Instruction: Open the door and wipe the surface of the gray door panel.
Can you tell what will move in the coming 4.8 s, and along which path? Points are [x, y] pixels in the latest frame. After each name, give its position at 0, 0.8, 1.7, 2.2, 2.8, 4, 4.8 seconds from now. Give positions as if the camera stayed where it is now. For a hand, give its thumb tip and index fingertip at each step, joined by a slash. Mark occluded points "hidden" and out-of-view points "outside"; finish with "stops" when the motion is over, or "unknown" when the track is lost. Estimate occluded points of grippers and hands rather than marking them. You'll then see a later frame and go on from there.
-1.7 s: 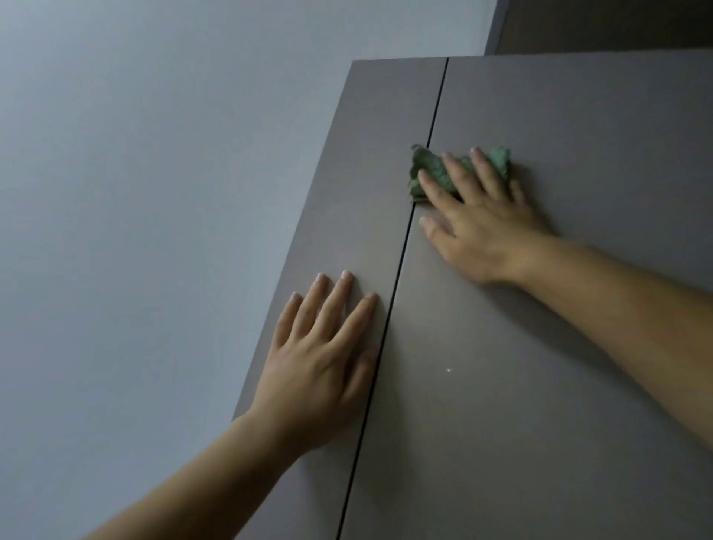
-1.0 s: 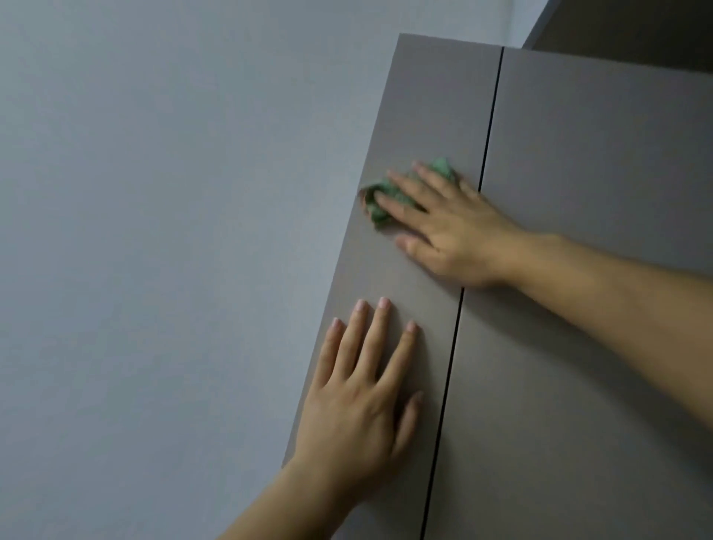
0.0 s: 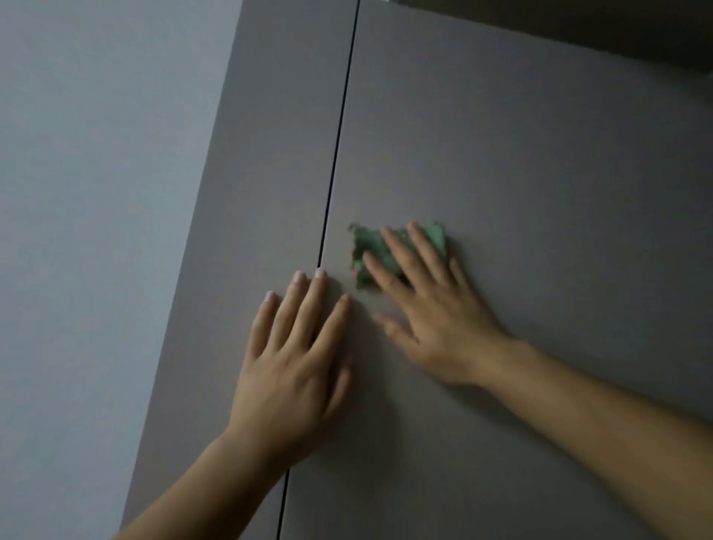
green cleaning cloth: [399, 254] [537, 219] [632, 281] [674, 271] outside outside [661, 319]
left hand: [346, 357]/[338, 298] [430, 373]/[423, 315] [569, 376]/[556, 323] [620, 370]/[605, 321] [637, 379]/[605, 328] [685, 417]/[661, 365] [591, 436]/[568, 379]
right hand: [378, 312]/[371, 249] [505, 270]/[505, 215] [610, 334]/[600, 276] [644, 321]/[637, 264] [706, 353]/[701, 296] outside [640, 368]/[625, 312]

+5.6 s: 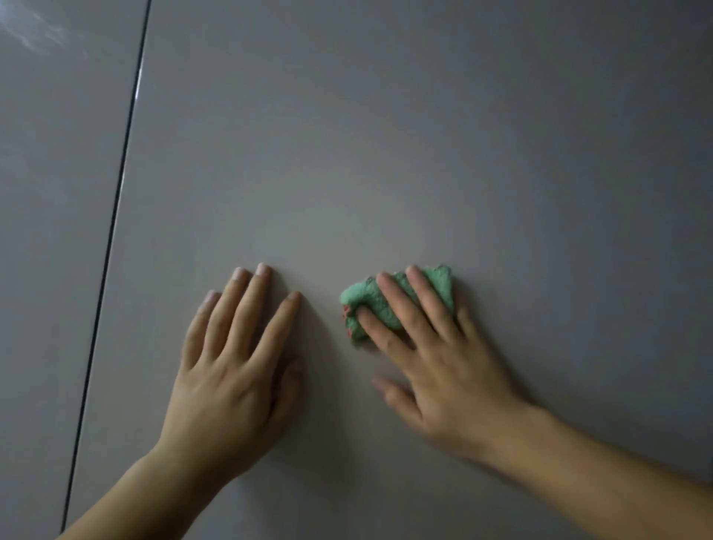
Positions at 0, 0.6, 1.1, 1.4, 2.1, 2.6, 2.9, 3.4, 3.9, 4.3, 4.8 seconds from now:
green cleaning cloth: [398, 301] [356, 249] [289, 216] [220, 269] [69, 154] outside [50, 292] [186, 259] [293, 272] [371, 252] [426, 318]
left hand: [292, 356]/[285, 296] [229, 368]/[228, 307] [156, 371]/[154, 303] [141, 370]/[127, 300] [72, 452]/[68, 372] [60, 476]/[61, 392] [60, 498]/[50, 416] [65, 495]/[74, 412] [140, 486]/[160, 399] [197, 470]/[210, 387] [296, 486]/[305, 405]
right hand: [376, 373]/[366, 299] [339, 310]/[328, 244] [263, 281]/[260, 216] [213, 340]/[191, 272] [39, 216]/[46, 150] outside [47, 351]/[31, 298] [164, 327]/[160, 254] [250, 334]/[276, 265] [326, 306]/[352, 243] [382, 373]/[404, 306]

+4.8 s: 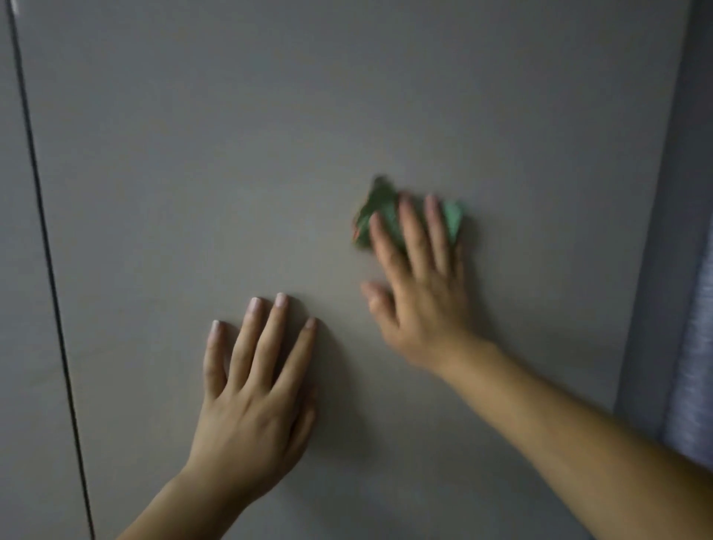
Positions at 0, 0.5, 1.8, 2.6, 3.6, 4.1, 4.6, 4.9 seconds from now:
green cleaning cloth: [407, 219] [474, 277] [585, 335] [519, 286] [339, 387] [259, 421] [121, 426] outside
left hand: [306, 386]/[301, 318] [385, 390]/[381, 328] [463, 403]/[461, 344] [407, 435]/[398, 372] [229, 467]/[207, 392] [125, 505]/[115, 424] outside/[40, 490] outside/[34, 501]
right hand: [370, 278]/[384, 211] [442, 330]/[451, 270] [541, 373]/[558, 327] [479, 335]/[492, 282] [322, 443]/[306, 382] [246, 484]/[220, 426] [118, 493]/[72, 436] outside

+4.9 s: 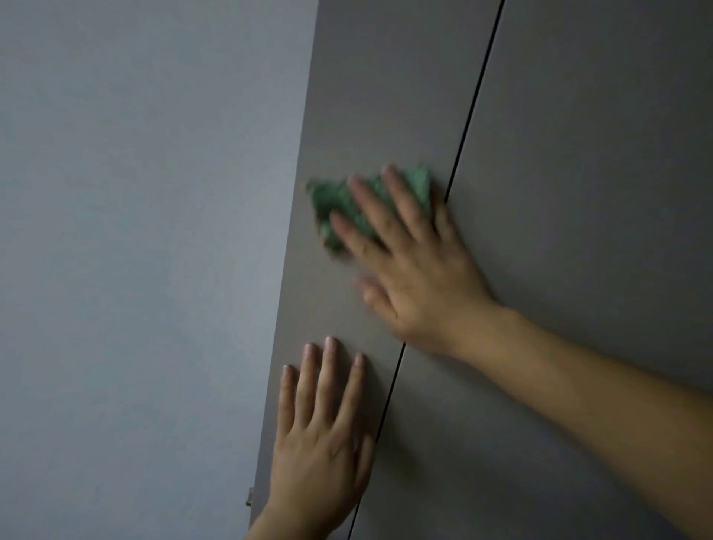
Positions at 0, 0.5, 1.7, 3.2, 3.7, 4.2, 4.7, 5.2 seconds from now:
green cleaning cloth: [370, 207] [375, 275] [438, 414] [481, 445] [568, 437] outside [685, 376] [487, 467]
left hand: [361, 428]/[350, 356] [376, 465]/[363, 394] [430, 507]/[413, 461] outside/[420, 474] [491, 528]/[485, 475] [521, 522]/[516, 472] [483, 529]/[465, 474] outside/[418, 482]
right hand: [357, 272]/[342, 204] [375, 335]/[355, 276] [423, 454]/[404, 387] [470, 484]/[444, 443] [543, 469]/[541, 415] [664, 429]/[697, 387] [625, 390]/[672, 348] [491, 506]/[465, 464]

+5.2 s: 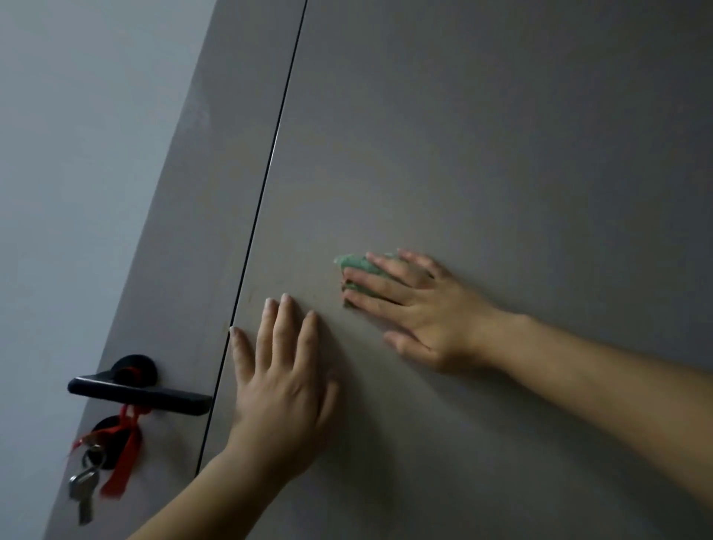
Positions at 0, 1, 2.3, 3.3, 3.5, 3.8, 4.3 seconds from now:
green cleaning cloth: [373, 276] [703, 233] outside [591, 371] [678, 269] [595, 315] [599, 289]
left hand: [335, 375]/[308, 323] [535, 381]/[512, 328] [549, 379]/[522, 318] [520, 455]/[501, 384] [513, 452]/[500, 385] [509, 451]/[499, 386] [495, 474]/[482, 405]
right hand: [390, 333]/[357, 292] [653, 268]/[685, 226] [675, 263]/[691, 213] [585, 444]/[573, 371] [628, 309]/[654, 261] [590, 372]/[576, 309] [577, 342]/[579, 285]

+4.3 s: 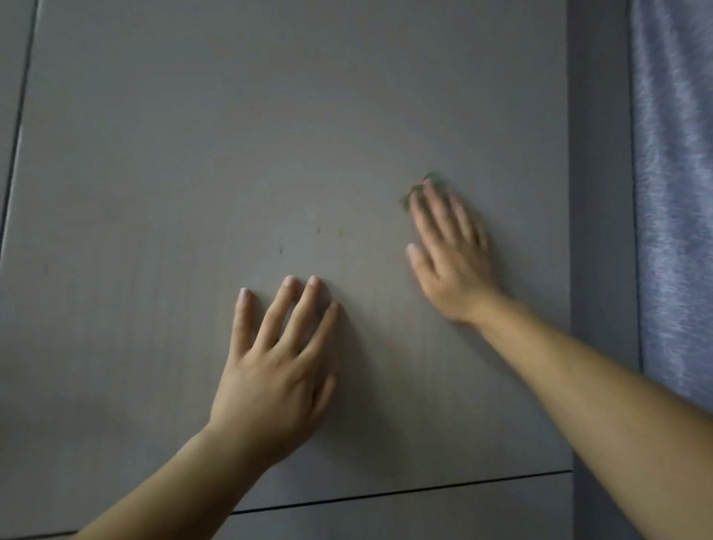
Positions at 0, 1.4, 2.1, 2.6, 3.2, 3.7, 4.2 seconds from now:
green cleaning cloth: [428, 197] [480, 247] [300, 252] [246, 217] [140, 209] [52, 234] outside
left hand: [328, 367]/[324, 312] [341, 390]/[335, 329] [225, 390]/[216, 322] [154, 398]/[144, 329] [105, 433]/[98, 359] [82, 460]/[74, 383] [70, 493]/[60, 411]
right hand: [409, 247]/[415, 195] [439, 285]/[468, 244] [307, 318]/[286, 258] [244, 287]/[235, 222] [147, 287]/[132, 218] [72, 311]/[34, 251] [10, 320]/outside

